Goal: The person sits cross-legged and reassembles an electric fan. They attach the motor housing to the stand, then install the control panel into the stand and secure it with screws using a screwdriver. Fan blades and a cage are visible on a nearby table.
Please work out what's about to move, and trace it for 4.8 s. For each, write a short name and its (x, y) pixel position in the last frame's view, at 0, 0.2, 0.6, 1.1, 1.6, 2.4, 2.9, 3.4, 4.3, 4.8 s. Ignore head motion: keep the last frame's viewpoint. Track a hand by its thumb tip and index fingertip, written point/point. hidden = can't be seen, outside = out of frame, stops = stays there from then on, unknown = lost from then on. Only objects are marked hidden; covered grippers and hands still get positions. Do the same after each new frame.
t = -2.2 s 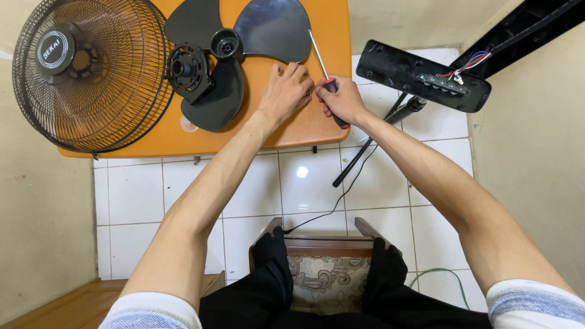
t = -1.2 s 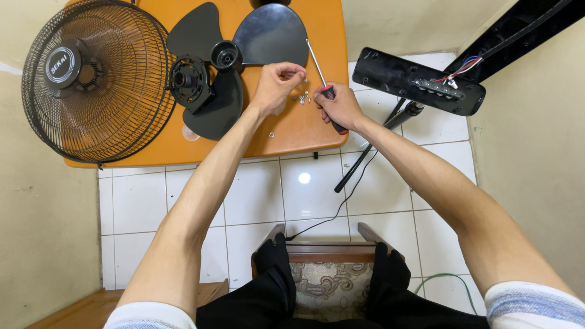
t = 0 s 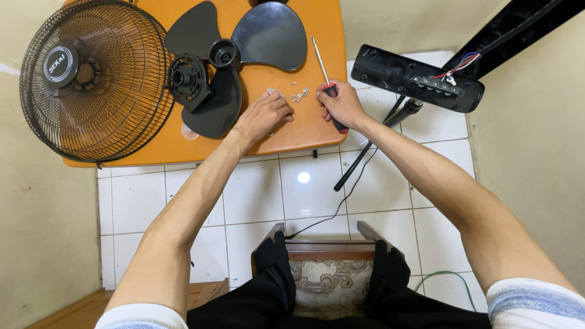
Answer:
red and black screwdriver: (329, 87) (329, 86) (348, 75) (437, 65) (495, 80) (456, 107) (465, 124) (459, 129) (494, 134) (500, 138)
small silver screw: hidden hidden (305, 65) (391, 64) (410, 86) (432, 111) (396, 87) (389, 89) (417, 86) (425, 91)
left hand: (290, 119)/(288, 112) (289, 115)/(289, 111) (300, 62)/(305, 66) (385, 58)/(392, 69) (460, 77)/(472, 84) (426, 108)/(438, 114) (385, 90)/(392, 88) (385, 88)/(391, 85) (410, 83)/(413, 83) (421, 91)/(424, 86)
right hand: (318, 94)/(319, 96) (319, 94)/(320, 96) (331, 85)/(331, 84) (406, 84)/(408, 67) (471, 91)/(475, 81) (439, 123)/(442, 103) (478, 145)/(468, 115) (470, 150)/(458, 121) (501, 154)/(493, 122) (509, 158)/(500, 129)

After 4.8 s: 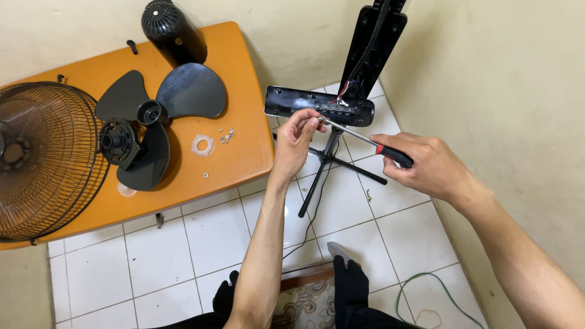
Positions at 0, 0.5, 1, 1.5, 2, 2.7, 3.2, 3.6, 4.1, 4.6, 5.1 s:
red and black screwdriver: (376, 145) (372, 147) (406, 138) (404, 148) (391, 151) (387, 151) (388, 146) (386, 148) (385, 149) stops
black control panel with wired switch: (319, 106) (319, 106) (318, 107) (310, 112) (311, 119) (313, 121) (314, 123) (313, 121) stops
small silver screw: (322, 119) (321, 117) (367, 102) (370, 117) (361, 123) (357, 125) (355, 125) (354, 126) stops
left hand: (317, 119)/(321, 115) (320, 119)/(322, 112) (337, 126)/(333, 127) (332, 111)/(328, 111) (336, 122)/(332, 122) (341, 126)/(334, 122) stops
right hand: (387, 160)/(372, 139) (383, 162)/(371, 140) (412, 154)/(407, 132) (411, 164)/(404, 144) (397, 164)/(392, 148) (393, 162)/(388, 149) (399, 160)/(398, 143) (396, 164)/(401, 150) (393, 163)/(399, 155) (389, 163)/(394, 156) (385, 161)/(391, 157)

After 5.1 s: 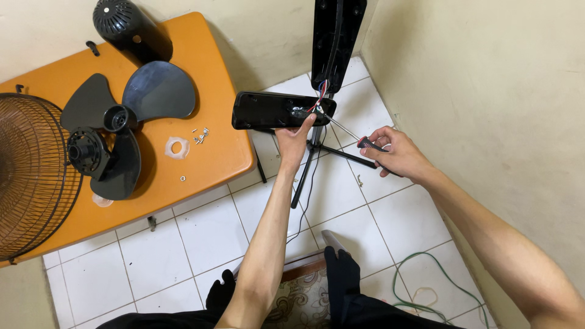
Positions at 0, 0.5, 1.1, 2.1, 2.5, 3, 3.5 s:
red and black screwdriver: (361, 142) (361, 143) (363, 144) (365, 148) (369, 131) (364, 120) (358, 121)
right hand: (361, 151)/(370, 145) (362, 153)/(369, 145) (361, 150)/(366, 146) (364, 145)/(362, 147) (385, 153)/(380, 125) (381, 133)/(378, 114) (368, 131)/(371, 113)

